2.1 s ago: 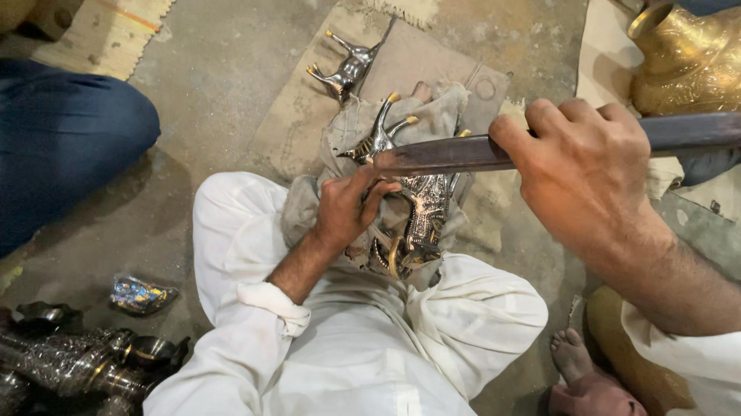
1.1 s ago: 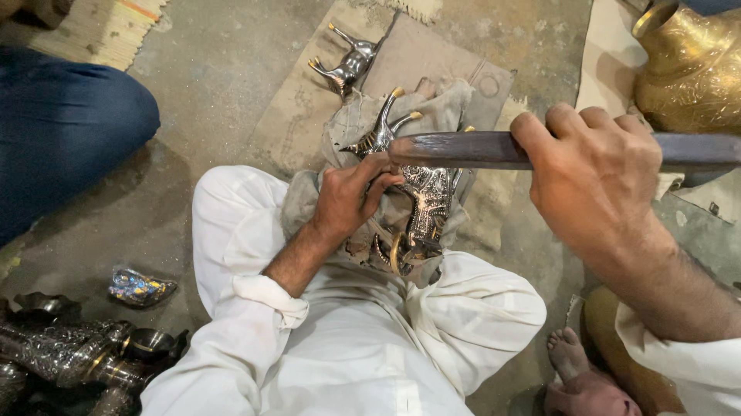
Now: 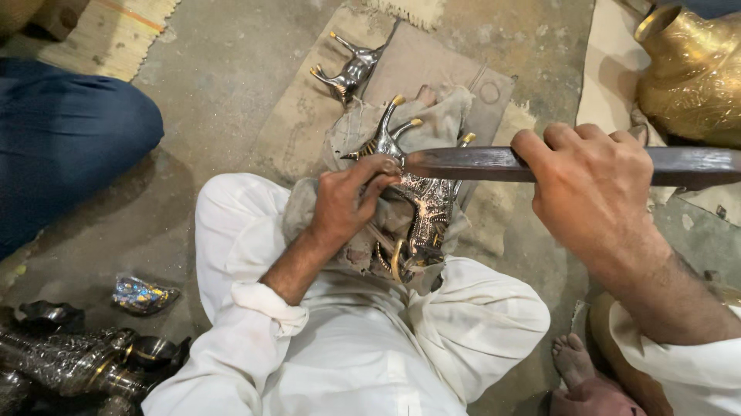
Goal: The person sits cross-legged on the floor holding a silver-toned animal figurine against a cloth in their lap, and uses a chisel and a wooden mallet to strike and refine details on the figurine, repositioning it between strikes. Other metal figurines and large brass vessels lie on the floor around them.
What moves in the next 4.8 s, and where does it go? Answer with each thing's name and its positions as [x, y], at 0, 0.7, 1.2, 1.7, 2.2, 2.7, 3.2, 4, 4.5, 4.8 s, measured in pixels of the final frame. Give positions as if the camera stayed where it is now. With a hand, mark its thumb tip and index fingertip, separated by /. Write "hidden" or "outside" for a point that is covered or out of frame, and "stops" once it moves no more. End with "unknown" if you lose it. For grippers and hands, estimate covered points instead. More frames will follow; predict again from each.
dark wooden mallet stick: [581, 165] [581, 154] [524, 184] [459, 295] [453, 287] stops
small thin chisel: [389, 171] [396, 174] [362, 183] hidden hidden hidden hidden [326, 189] [343, 177] [345, 177]
left hand: [390, 174]/[389, 157] [396, 185]/[396, 163] [376, 202]/[380, 192] [406, 410]/outside [430, 396]/[434, 406] [445, 380]/[443, 385] [456, 385]/[445, 382] [340, 209]/[337, 185] [347, 180]/[349, 166] [349, 183]/[352, 170]
right hand: [546, 167]/[534, 148] [551, 154]/[552, 131] [517, 206]/[526, 187] [444, 282]/[446, 277] [437, 277]/[438, 274] stops

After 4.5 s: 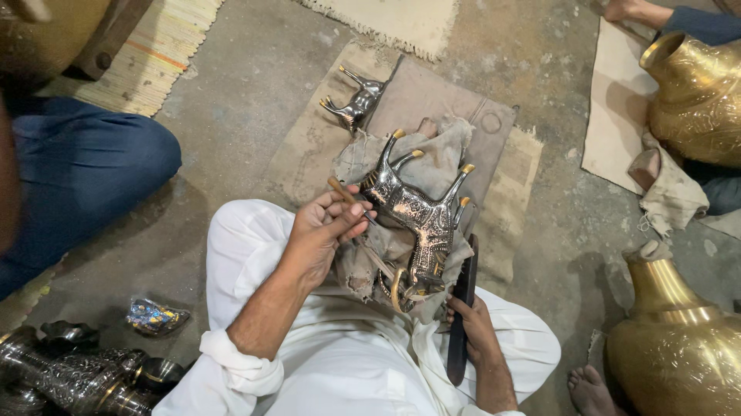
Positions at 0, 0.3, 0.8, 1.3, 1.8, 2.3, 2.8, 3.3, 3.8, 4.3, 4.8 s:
dark wooden mallet stick: [462, 310] [463, 310] [464, 310] [517, 251] [514, 177] [554, 164] [534, 162] [524, 167] [523, 183] [533, 167] [545, 161]
small thin chisel: [352, 201] [354, 201] [356, 198] [387, 194] [393, 195] [400, 195] [399, 196] [392, 197] stops
left hand: [356, 204]/[358, 190] [358, 207]/[362, 194] [370, 205]/[364, 188] [403, 207]/[395, 185] [406, 207]/[397, 183] [409, 207]/[402, 188] [407, 210]/[399, 192] [399, 207]/[391, 189] [403, 206]/[394, 183] [400, 205]/[391, 188] [404, 206]/[395, 190]
right hand: [448, 298]/[448, 294] [449, 299]/[448, 294] [451, 299]/[451, 294] [504, 259]/[494, 239] [514, 188]/[501, 151] [538, 166]/[521, 135] [536, 172]/[520, 148] [521, 176]/[507, 148] [514, 201]/[512, 165] [510, 173]/[494, 140] [524, 158]/[509, 135]

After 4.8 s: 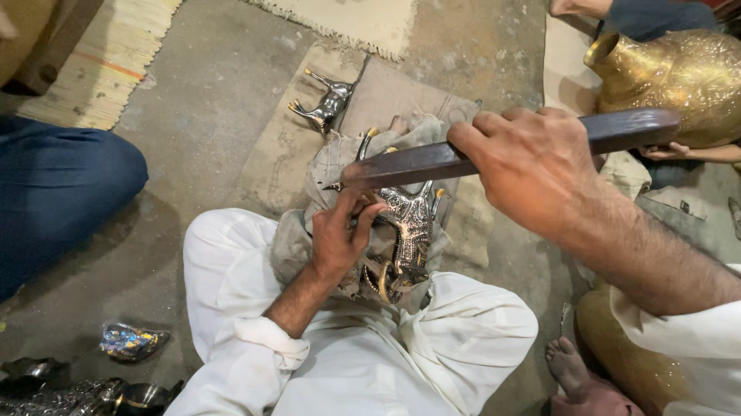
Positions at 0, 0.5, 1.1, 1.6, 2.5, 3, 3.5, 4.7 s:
small thin chisel: [364, 198] [365, 194] [360, 197] [366, 197] [379, 199] [373, 196] stops
right hand: [490, 149]/[474, 128] [494, 154]/[483, 134] [484, 149]/[476, 129] [497, 157]/[485, 130] [508, 161]/[497, 147] [508, 164]/[499, 136] [512, 162]/[498, 130] [500, 158]/[489, 144]

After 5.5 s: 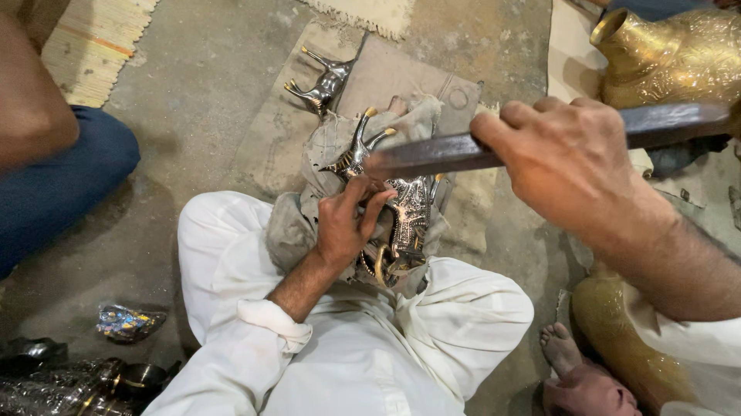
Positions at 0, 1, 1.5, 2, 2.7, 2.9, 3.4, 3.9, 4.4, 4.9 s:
dark wooden mallet stick: [546, 140] [539, 149] [529, 146] [541, 152] [551, 153] [543, 152] [544, 154] [526, 151] [547, 159] [550, 158]
right hand: [507, 139]/[489, 123] [514, 145]/[500, 130] [517, 148]/[500, 124] [508, 146]/[497, 130] [524, 150]/[508, 133] [526, 155]/[510, 131] [521, 148]/[504, 131] [523, 155]/[511, 140] [528, 158]/[513, 139] [526, 158]/[503, 138]

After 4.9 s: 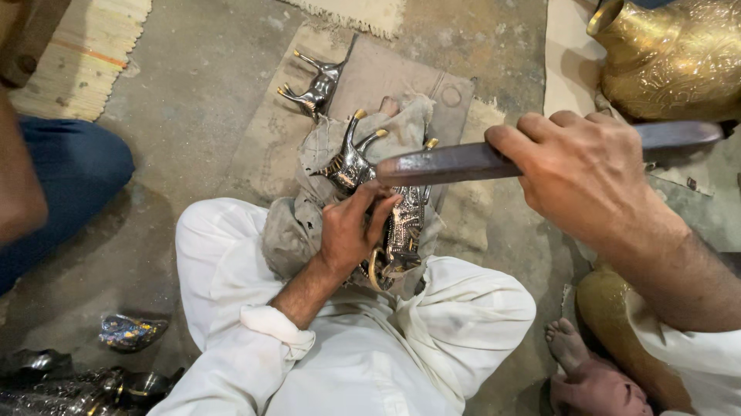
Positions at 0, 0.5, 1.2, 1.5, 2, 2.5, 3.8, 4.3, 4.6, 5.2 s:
dark wooden mallet stick: [549, 153] [546, 157] [516, 186] [465, 267] [472, 257] [471, 122] [491, 125] [490, 115] [482, 113] [490, 125]
small thin chisel: [383, 191] [380, 192] [323, 170] [315, 171] [358, 151] [357, 149] [361, 150] [361, 148] [362, 150] [362, 155]
left hand: [394, 199]/[384, 187] [394, 197]/[383, 186] [341, 179]/[327, 161] [331, 180]/[320, 159] [370, 159]/[353, 135] [368, 159]/[350, 141] [371, 160]/[358, 138] stops
right hand: [524, 153]/[500, 133] [519, 160]/[503, 138] [497, 209]/[513, 190] [455, 256]/[449, 258] [460, 258]/[454, 244] [462, 144]/[469, 104] [487, 133]/[474, 100] [487, 131]/[479, 97] [483, 137]/[476, 102] [482, 136]/[473, 99]

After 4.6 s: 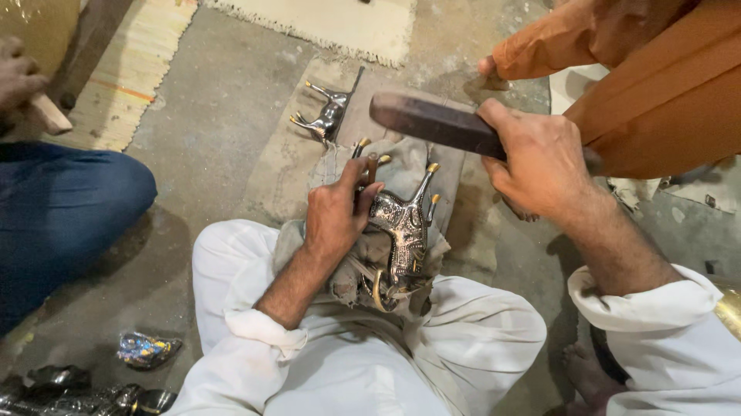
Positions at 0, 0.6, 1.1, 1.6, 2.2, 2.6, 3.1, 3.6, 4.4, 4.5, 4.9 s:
dark wooden mallet stick: [486, 135] [494, 147] [490, 146] [491, 149] [494, 156] [496, 158] [498, 156] [486, 154] [496, 164] [500, 168] [492, 159]
small thin chisel: [370, 172] [371, 177] [374, 179] [372, 178] [374, 179] [377, 182] [372, 183] [367, 190] [373, 190] [370, 195] [370, 195]
left hand: [380, 185]/[367, 164] [380, 186]/[369, 164] [381, 188]/[370, 167] [379, 189]/[369, 164] [380, 190]/[372, 167] [379, 194]/[371, 172] [378, 195]/[369, 170] [377, 201]/[366, 180] [378, 202]/[368, 183] [378, 203]/[368, 182] [376, 206]/[365, 189]
right hand: [488, 158]/[480, 125] [487, 158]/[477, 122] [490, 158]/[478, 126] [488, 159]/[478, 129] [490, 168]/[482, 138] [492, 172]/[480, 141] [496, 176]/[479, 137] [487, 173]/[472, 139] [492, 181]/[470, 147] [493, 182]/[473, 148] [491, 176]/[476, 141]

